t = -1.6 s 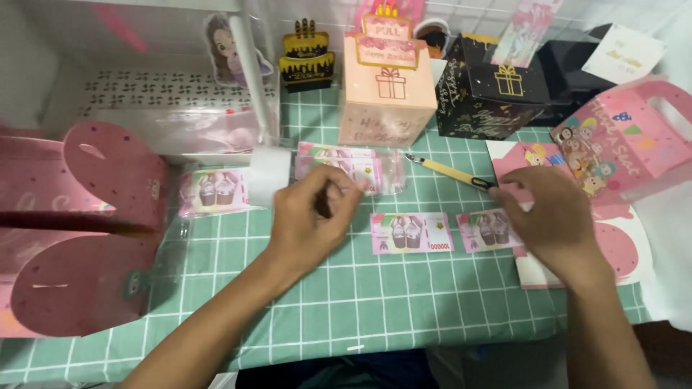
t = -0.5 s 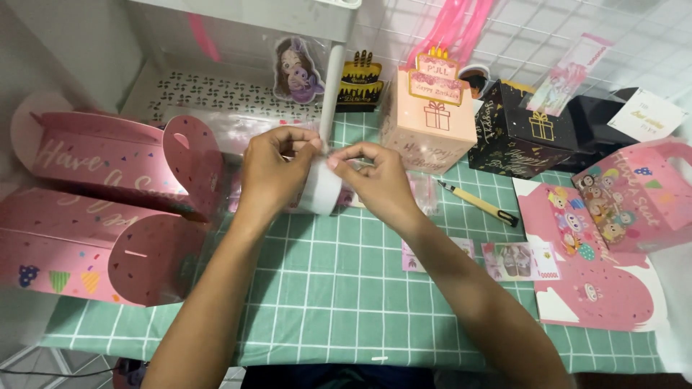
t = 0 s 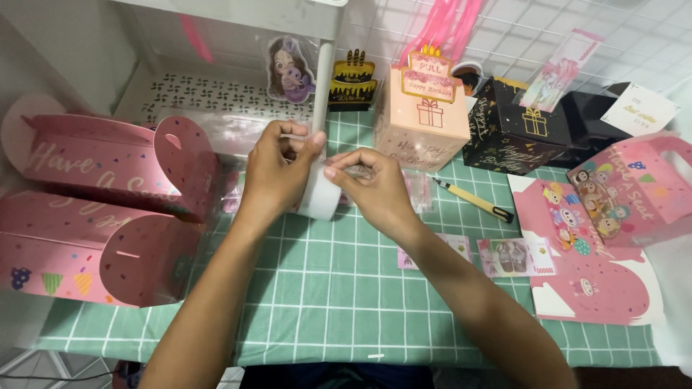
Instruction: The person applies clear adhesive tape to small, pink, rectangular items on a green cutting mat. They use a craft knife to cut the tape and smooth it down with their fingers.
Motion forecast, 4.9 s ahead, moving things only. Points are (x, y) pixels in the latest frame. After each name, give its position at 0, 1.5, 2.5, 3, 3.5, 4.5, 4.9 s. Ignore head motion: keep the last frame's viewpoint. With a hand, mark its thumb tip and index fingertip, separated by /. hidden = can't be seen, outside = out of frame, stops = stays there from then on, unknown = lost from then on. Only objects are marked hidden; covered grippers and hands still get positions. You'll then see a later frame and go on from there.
roll of clear tape: (320, 194) (389, 231) (390, 229) (389, 229) (389, 229) (395, 224) (384, 234)
left hand: (318, 141)/(306, 134) (322, 141)/(342, 135) (322, 117)/(316, 110) (314, 104)/(305, 95) (328, 106)/(313, 83) (403, 243)/(399, 180) (393, 240)/(396, 209)
right hand: (327, 173)/(330, 167) (395, 209)/(395, 208) (397, 203)/(396, 204) (396, 204)/(395, 204) (398, 203)/(397, 204) stops

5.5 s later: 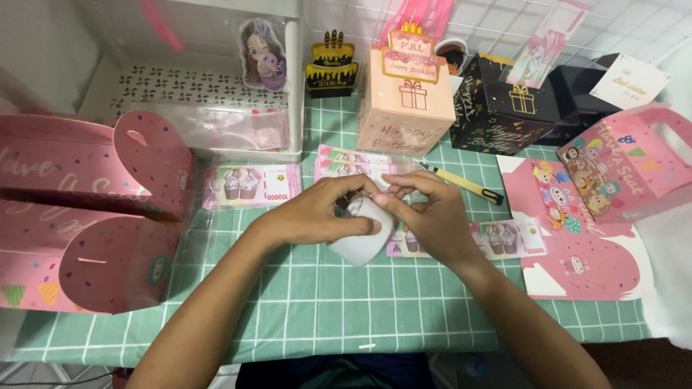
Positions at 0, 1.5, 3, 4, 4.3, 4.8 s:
roll of clear tape: (361, 233) (316, 262) (293, 233) (287, 228) (271, 240) (289, 237)
left hand: (376, 229)/(377, 208) (352, 262)/(325, 248) (323, 246)/(306, 213) (295, 244)/(308, 211) (295, 251)/(306, 214) (343, 252)/(351, 221)
right hand: (379, 201)/(383, 176) (395, 199)/(398, 197) (387, 217)/(390, 211) (390, 221)/(403, 197) (382, 229)/(392, 196) (379, 210)/(397, 156)

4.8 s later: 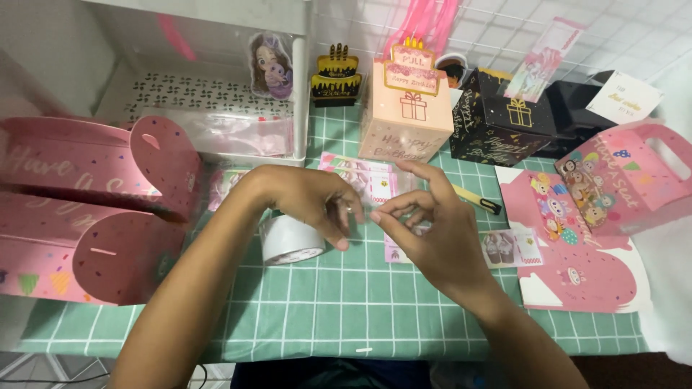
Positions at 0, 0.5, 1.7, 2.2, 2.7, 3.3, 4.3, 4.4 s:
roll of clear tape: (292, 239) (296, 231) (307, 206) (309, 205) (319, 201) stops
yellow craft knife: (471, 197) (471, 197) (471, 197) (471, 197) (449, 189) (457, 188) (354, 156) (354, 154)
left hand: (344, 255)/(353, 226) (331, 213)/(331, 196) (320, 164)/(322, 179) (319, 160)/(321, 176) (324, 161)/(304, 153) (304, 114)/(322, 105) (286, 106)/(307, 113) (289, 106)/(307, 113)
right hand: (379, 215)/(397, 163) (338, 157)/(333, 87) (292, 107)/(316, 57) (307, 98)/(343, 60) (454, 187)/(463, 184) (450, 196)/(460, 190) (357, 158)/(357, 144) (357, 154)/(357, 139)

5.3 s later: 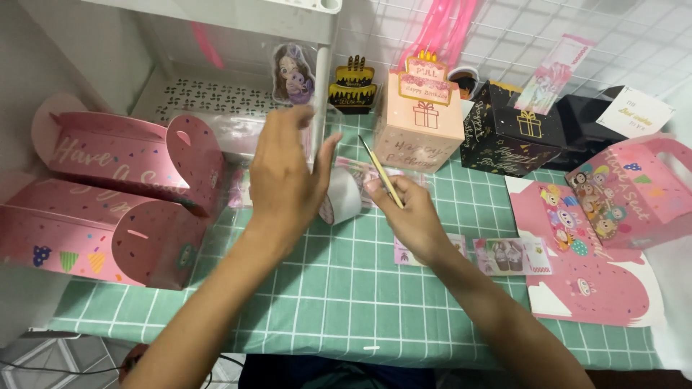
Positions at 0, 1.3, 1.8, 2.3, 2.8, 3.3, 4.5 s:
roll of clear tape: (339, 196) (334, 224) (336, 234) (339, 230) (343, 223) (342, 224) (340, 246)
yellow craft knife: (385, 176) (383, 140) (390, 124) (374, 114) (378, 116) (376, 115) (392, 127)
left hand: (339, 134)/(310, 112) (360, 196)/(360, 196) (366, 206)/(364, 208) (362, 201)/(360, 208) (360, 196)/(362, 204) (356, 193)/(360, 202) (367, 198)/(372, 223)
right hand: (368, 183)/(368, 185) (358, 138)/(373, 154) (364, 206)/(393, 161) (355, 185)/(384, 146) (356, 175)/(380, 146) (359, 166)/(381, 143) (373, 208)/(401, 164)

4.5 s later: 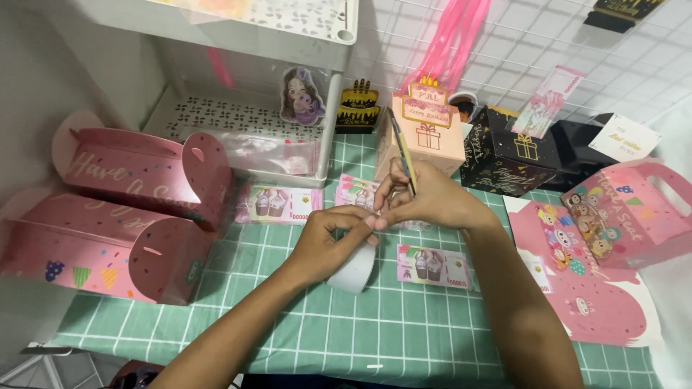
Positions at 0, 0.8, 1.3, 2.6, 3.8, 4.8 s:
roll of clear tape: (353, 266) (352, 265) (354, 268) (351, 265) (354, 244) (357, 271)
yellow craft knife: (403, 153) (402, 151) (400, 149) (405, 154) (407, 207) (402, 205)
left hand: (375, 219)/(380, 243) (366, 217)/(367, 241) (367, 222)/(364, 245) (368, 228)/(368, 238) (375, 230)/(369, 217) (382, 269)/(390, 194)
right hand: (380, 228)/(408, 186) (375, 195)/(398, 176) (370, 209)/(397, 174) (379, 181)/(409, 182) (377, 190)/(410, 202) (375, 194)/(416, 199)

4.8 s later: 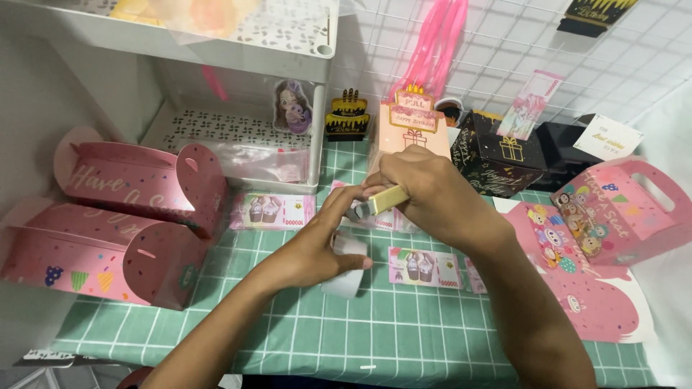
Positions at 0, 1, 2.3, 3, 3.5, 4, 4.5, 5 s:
roll of clear tape: (345, 267) (356, 263) (362, 267) (355, 264) stops
yellow craft knife: (384, 201) (412, 224) (441, 187) (420, 190) (404, 204) (523, 112) (407, 216) (401, 233)
left hand: (369, 264)/(376, 192) (383, 257)/(385, 188) (383, 260)/(398, 200) (380, 263)/(391, 196) (371, 261)/(373, 211) (375, 233)/(381, 220) (375, 230)/(376, 209) (361, 234)/(363, 195)
right hand: (358, 191)/(397, 194) (423, 239)/(417, 215) (446, 197)/(439, 201) (401, 191)/(414, 181) (411, 189)/(412, 179) (458, 141)/(472, 116) (385, 254)/(423, 186) (368, 269)/(411, 214)

